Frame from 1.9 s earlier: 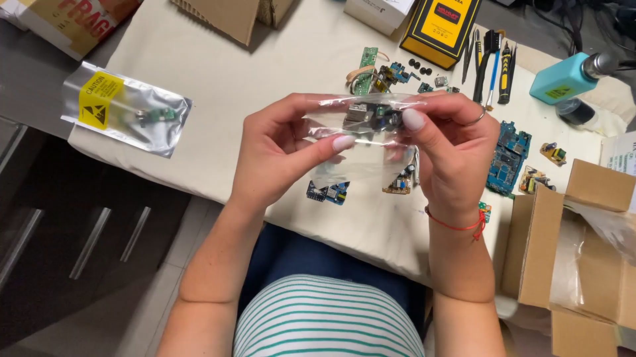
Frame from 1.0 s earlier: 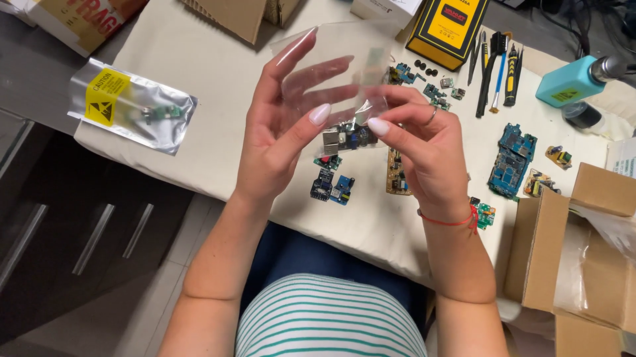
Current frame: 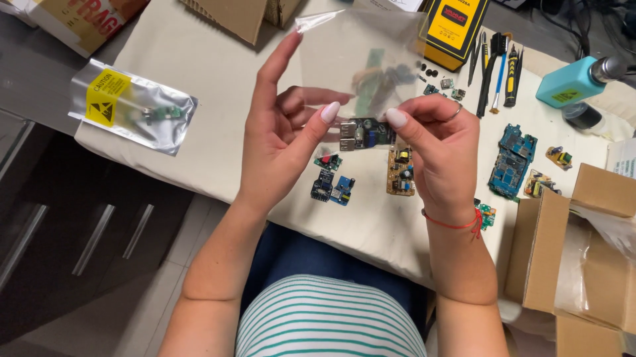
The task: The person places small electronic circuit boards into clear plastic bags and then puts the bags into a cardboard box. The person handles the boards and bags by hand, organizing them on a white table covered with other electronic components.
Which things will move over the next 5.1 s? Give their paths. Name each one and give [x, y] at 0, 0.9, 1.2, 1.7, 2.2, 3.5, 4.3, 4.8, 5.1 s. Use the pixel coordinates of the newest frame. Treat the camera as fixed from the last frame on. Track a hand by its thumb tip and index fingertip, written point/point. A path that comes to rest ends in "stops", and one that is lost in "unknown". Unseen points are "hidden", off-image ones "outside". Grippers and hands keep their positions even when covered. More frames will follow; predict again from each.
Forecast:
clear bag with small dark circuit board: [361, 91] [383, 149] [380, 161] [371, 131] [365, 121] [354, 112] [192, 47] [175, 67] [171, 64]
left hand: [334, 111]/[295, 40] [332, 145]/[347, 132] [329, 145]/[345, 151] [300, 128]/[337, 125] [345, 142]/[336, 108] [325, 129]/[313, 118] outside outside outside
right hand: [392, 115]/[399, 112] [424, 129]/[419, 121] [423, 135]/[423, 141] [437, 131]/[419, 115] [390, 143]/[412, 112] [377, 118]/[396, 122] [168, 47]/[160, 37] [174, 69]/[151, 62] [186, 79]/[151, 52]

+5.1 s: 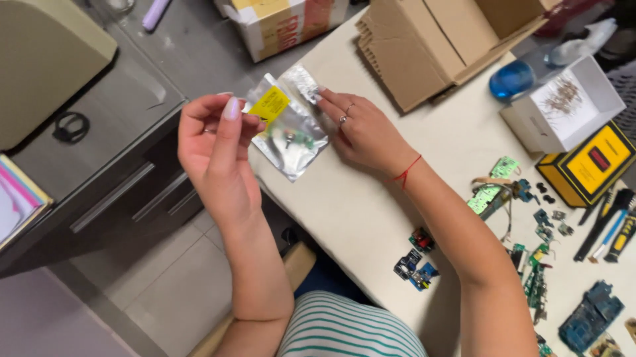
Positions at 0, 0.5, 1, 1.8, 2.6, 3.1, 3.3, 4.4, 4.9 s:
clear bag with small dark circuit board: [303, 85] [309, 98] stops
clear plastic bag: hidden hidden outside outside outside outside outside outside [592, 313]
left hand: [231, 106]/[224, 99] [479, 200]/[467, 193] outside outside outside outside outside [601, 278]/[592, 257] [526, 351]/[564, 339]
right hand: [334, 130]/[320, 100] [522, 275]/[515, 259] outside outside outside outside outside outside [536, 331]/[548, 349]

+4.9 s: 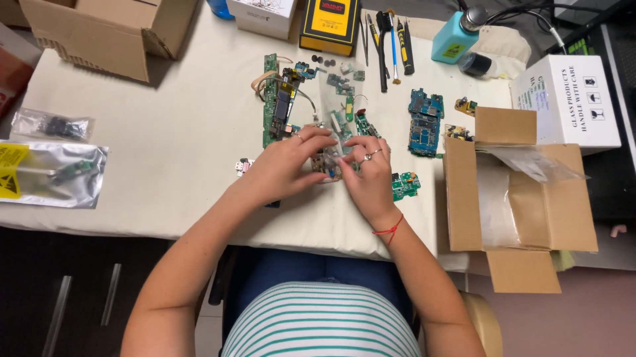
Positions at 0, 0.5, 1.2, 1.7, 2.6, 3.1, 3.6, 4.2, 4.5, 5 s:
green circuit board with orange components: [402, 185] [402, 185] [402, 185] [402, 185] [402, 185] [396, 182] [395, 190] [389, 200] [420, 201] [362, 194]
clear plastic bag: [341, 111] [335, 115] [336, 116] [334, 117] [335, 123] [341, 124] [338, 131] [327, 144] [330, 149] [335, 157]
left hand: [326, 176]/[335, 144] [338, 153]/[334, 150] [325, 154]/[331, 148] [339, 162]/[333, 149] [321, 151]/[332, 146] [333, 152]/[333, 160] [322, 154]/[336, 157] [315, 168]/[340, 166] [323, 173]/[342, 163] [328, 187]/[348, 162]
right hand: [339, 157]/[348, 163] [345, 155]/[338, 152] [341, 159]/[345, 159] [345, 154]/[348, 154] [353, 156]/[354, 157] [387, 180]/[415, 168] [380, 197]/[410, 179] [398, 212]/[397, 194] [424, 217]/[445, 206] [381, 216]/[380, 208]

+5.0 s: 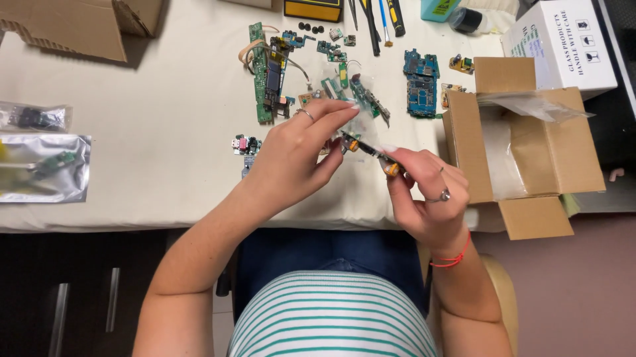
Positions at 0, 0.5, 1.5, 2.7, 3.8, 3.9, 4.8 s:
green circuit board with orange components: [370, 152] [353, 138] [362, 122] [365, 159] [371, 159] [369, 153] [370, 166]
clear plastic bag: [340, 109] [334, 111] [364, 103] [381, 107] [387, 104] [387, 105] [369, 154]
left hand: [335, 143]/[355, 111] [333, 147]/[361, 117] [335, 113]/[313, 54] [355, 147]/[345, 100] [357, 132]/[364, 133] [354, 124]/[361, 129] [337, 139]/[350, 91]
right hand: [395, 166]/[394, 154] [369, 145]/[365, 130] [380, 107]/[393, 107] [389, 128]/[383, 129] [399, 128]/[396, 135] [403, 127]/[398, 137] [386, 158]/[391, 150]

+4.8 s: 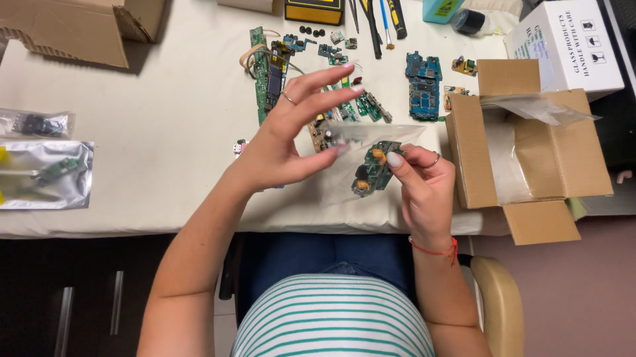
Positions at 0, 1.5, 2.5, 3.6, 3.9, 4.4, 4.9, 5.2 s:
green circuit board with orange components: [377, 169] [407, 164] [406, 142] [393, 164] [381, 172] [357, 183] [364, 175] [368, 168]
clear plastic bag: [376, 157] [389, 163] [386, 145] [372, 152] [365, 164] [359, 172] [363, 159] [367, 158]
left hand: [345, 142]/[358, 94] [372, 195]/[387, 160] [373, 176]/[383, 145] [340, 113]/[366, 114] [359, 146]/[368, 123] [360, 148]/[374, 139] [364, 165]/[365, 122] [358, 156]/[365, 136]
right hand: [393, 160]/[398, 152] [419, 147]/[421, 161] [407, 143]/[458, 133] [392, 169]/[397, 160] [395, 162]/[390, 163] [368, 162]/[383, 129] [383, 149]/[386, 147] [395, 148]/[397, 140]

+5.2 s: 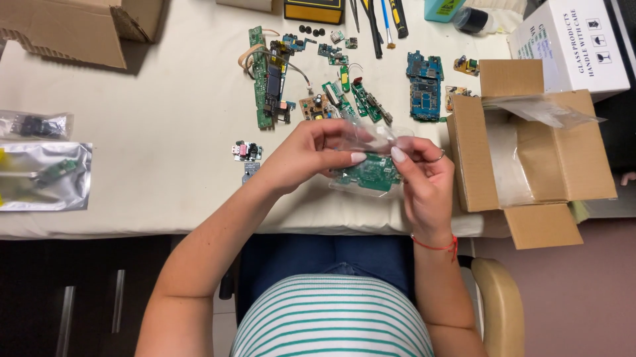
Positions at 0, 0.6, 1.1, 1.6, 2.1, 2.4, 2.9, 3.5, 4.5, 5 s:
green circuit board with orange components: [369, 172] [354, 167] [318, 125] [115, 81] [8, 54] outside outside outside hidden hidden
clear plastic bag: [368, 161] [354, 165] [315, 122] [114, 80] [8, 54] outside outside outside hidden hidden
left hand: [359, 159]/[366, 138] [330, 143]/[351, 152] [305, 123]/[295, 92] [120, 91]/[101, 64] [25, 116]/[5, 107] [25, 109]/[17, 97] [32, 106]/[28, 94] [67, 99]/[64, 93] [361, 175]/[365, 170] [348, 158]/[356, 154]
right hand: [396, 150]/[398, 142] [404, 177]/[389, 165] [341, 143]/[363, 100] [169, 88]/[169, 66] [55, 58]/[52, 40] [44, 72]/outside [72, 91]/[10, 91] [167, 37]/[126, 9] [575, 156]/[569, 147] [521, 182]/[505, 163]

